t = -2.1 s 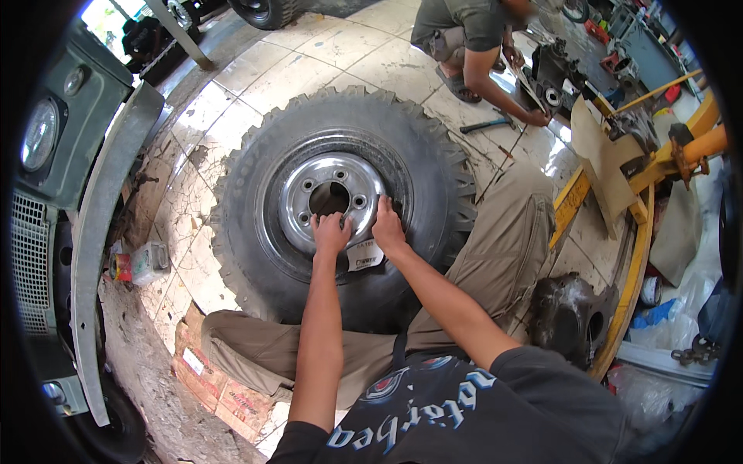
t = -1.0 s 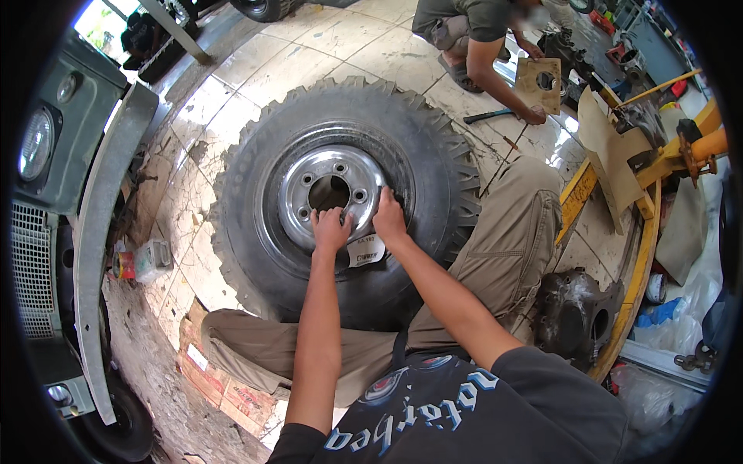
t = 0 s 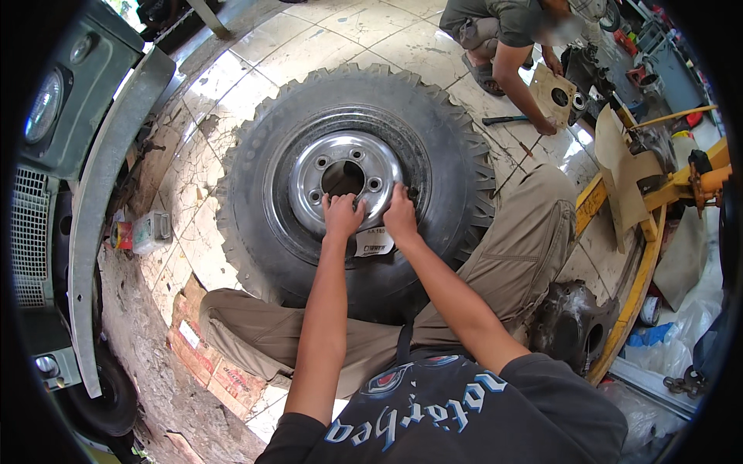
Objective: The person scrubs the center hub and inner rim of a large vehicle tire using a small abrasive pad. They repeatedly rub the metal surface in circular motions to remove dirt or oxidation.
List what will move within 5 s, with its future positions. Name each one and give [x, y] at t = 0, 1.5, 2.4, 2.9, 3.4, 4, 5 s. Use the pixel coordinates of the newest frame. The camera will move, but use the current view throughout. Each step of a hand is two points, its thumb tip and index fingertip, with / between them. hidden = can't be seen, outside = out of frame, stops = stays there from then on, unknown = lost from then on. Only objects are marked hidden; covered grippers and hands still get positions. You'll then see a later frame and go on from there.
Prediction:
small reddish sandpaper pad: [397, 188] [396, 191] [400, 186] [358, 154] [374, 140] [395, 183] [394, 198]
left hand: [363, 201]/[354, 198] [364, 200]/[355, 197] [364, 201]/[356, 196] [345, 157]/[357, 159] [381, 140]/[381, 133] [394, 207]/[404, 191] [391, 215]/[403, 201]
right hand: [395, 205]/[401, 183] [395, 209]/[400, 187] [395, 205]/[403, 182] [360, 150]/[357, 149] [428, 97]/[434, 100] [459, 139]/[473, 139] [460, 136]/[475, 136]

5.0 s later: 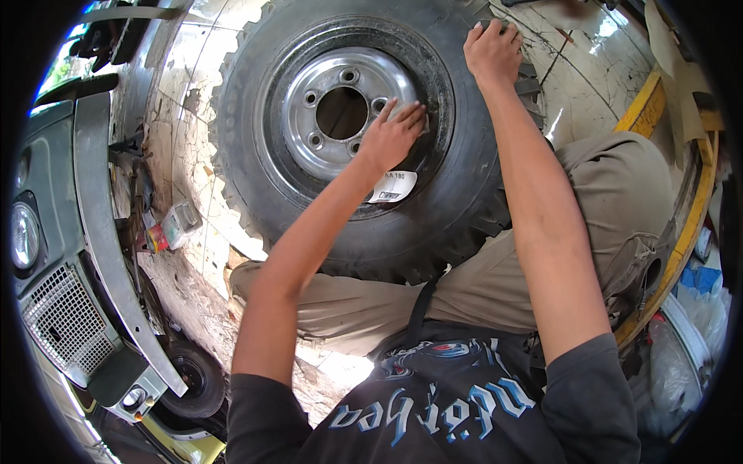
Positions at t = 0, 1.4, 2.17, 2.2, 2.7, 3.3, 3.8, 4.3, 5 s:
small reddish sandpaper pad: [410, 115] [392, 97] [395, 94] [395, 94] [386, 75] [400, 115] [397, 89] [383, 83] [401, 91]
left hand: [411, 136]/[422, 117] [421, 128]/[420, 97] [417, 118]/[420, 92] [417, 123]/[422, 97] [414, 100]/[411, 75] [411, 144]/[420, 119] [413, 111]/[415, 86] [410, 101]/[408, 77] [419, 118]/[423, 94]

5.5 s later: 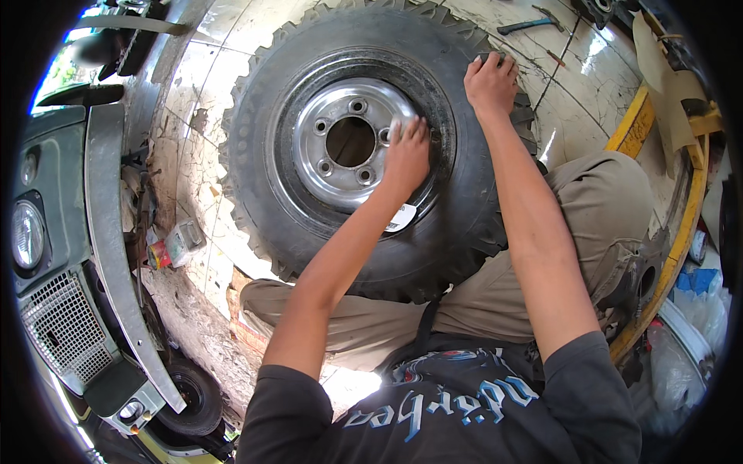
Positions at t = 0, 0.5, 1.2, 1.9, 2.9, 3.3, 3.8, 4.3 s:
small reddish sandpaper pad: [399, 124] [400, 143] [389, 119] [388, 99] [386, 107] [404, 117] stops
left hand: [422, 148]/[425, 129] [420, 169]/[425, 149] [410, 139]/[412, 118] [408, 116]/[407, 99] [409, 128]/[412, 110] [416, 139]/[418, 120] [418, 144]/[420, 126] [413, 132]/[416, 116]

